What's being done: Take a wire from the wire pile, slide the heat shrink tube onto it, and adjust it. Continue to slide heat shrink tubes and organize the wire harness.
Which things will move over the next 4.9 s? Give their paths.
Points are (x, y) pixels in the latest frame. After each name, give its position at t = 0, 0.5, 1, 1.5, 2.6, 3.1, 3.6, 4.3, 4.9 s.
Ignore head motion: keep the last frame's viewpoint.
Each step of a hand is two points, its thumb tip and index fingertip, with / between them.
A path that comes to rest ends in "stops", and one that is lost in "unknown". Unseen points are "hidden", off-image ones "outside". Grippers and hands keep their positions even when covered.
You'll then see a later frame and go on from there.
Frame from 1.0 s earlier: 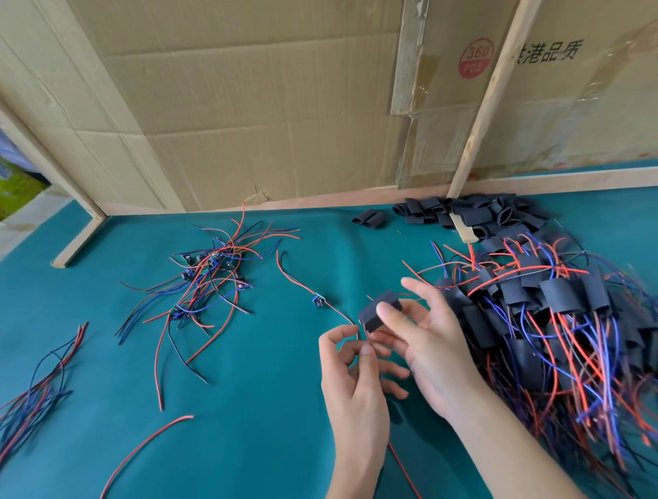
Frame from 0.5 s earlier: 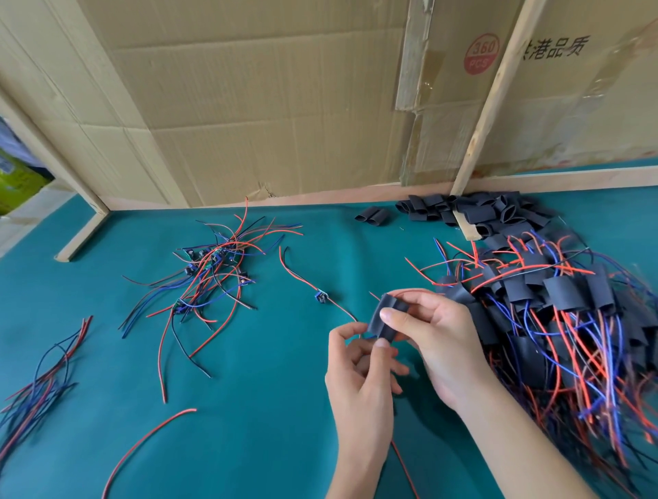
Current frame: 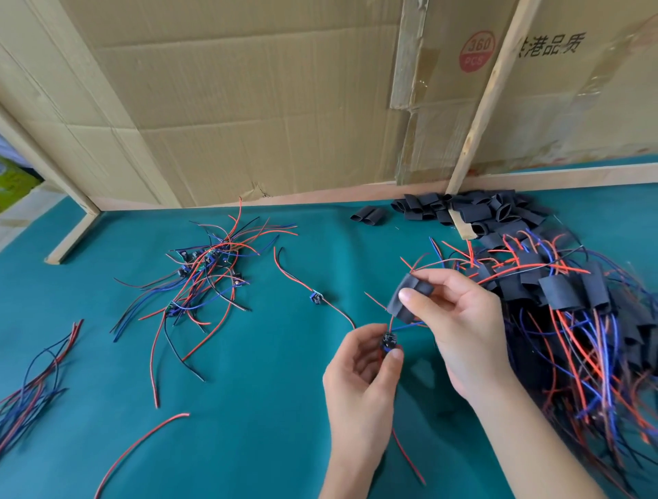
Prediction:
black heat shrink tube: (409, 298) (388, 324) (369, 321) (573, 248) (574, 270) stops
red and black wire with small circuit board: (389, 342) (386, 338) (369, 330) (575, 257) (577, 278) stops
red and black wire with small circuit board: (317, 297) (317, 297) (317, 297) (313, 299) (350, 348) (360, 350) (359, 350) (357, 356) (371, 367)
black heat shrink tube: (366, 214) (366, 214) (366, 214) (366, 214) (366, 214) (361, 216) (367, 234) (357, 316) (408, 240)
left hand: (396, 351)/(395, 334) (383, 353)/(386, 341) (366, 336)/(373, 343) (370, 337)/(387, 351) (346, 333)/(370, 346) (364, 337)/(376, 331) (361, 338)/(359, 316) (349, 343)/(353, 315) (368, 355)/(386, 338)
right hand: (402, 296)/(407, 281) (374, 319)/(388, 312) (360, 331)/(367, 326) (580, 240)/(587, 256) (357, 349)/(347, 353) (377, 238)/(375, 230) (385, 228)/(387, 240) (361, 330)/(368, 312) (417, 242)/(434, 240)

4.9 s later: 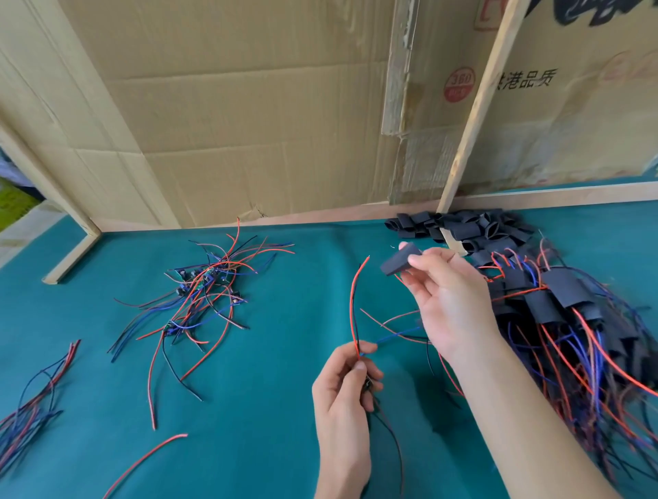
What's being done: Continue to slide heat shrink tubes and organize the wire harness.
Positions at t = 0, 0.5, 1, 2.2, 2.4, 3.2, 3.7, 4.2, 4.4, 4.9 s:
red and black wire with small circuit board: (367, 383) (361, 384) (361, 385) (362, 367) (366, 361) (376, 355) (377, 352) (380, 352) (382, 351) (383, 346)
black heat shrink tube: (400, 259) (365, 260) (373, 257) (370, 328) (372, 328) (382, 328) (380, 328) (383, 330) (385, 332) (385, 335)
left hand: (364, 371)/(382, 354) (361, 372)/(379, 358) (360, 369)/(381, 359) (372, 357)/(376, 339) (367, 370)/(369, 337) (380, 362)/(366, 340) (376, 359)/(377, 355) (378, 358)/(380, 357) (379, 359)/(381, 358) (380, 366)/(376, 354)
right hand: (409, 261)/(425, 259) (375, 254)/(371, 252) (382, 249)/(379, 246) (371, 317)/(388, 265) (372, 320)/(386, 269) (385, 315)/(391, 278) (387, 317)/(388, 282) (389, 319)/(388, 285) (391, 319)/(387, 289) (387, 322)/(385, 292)

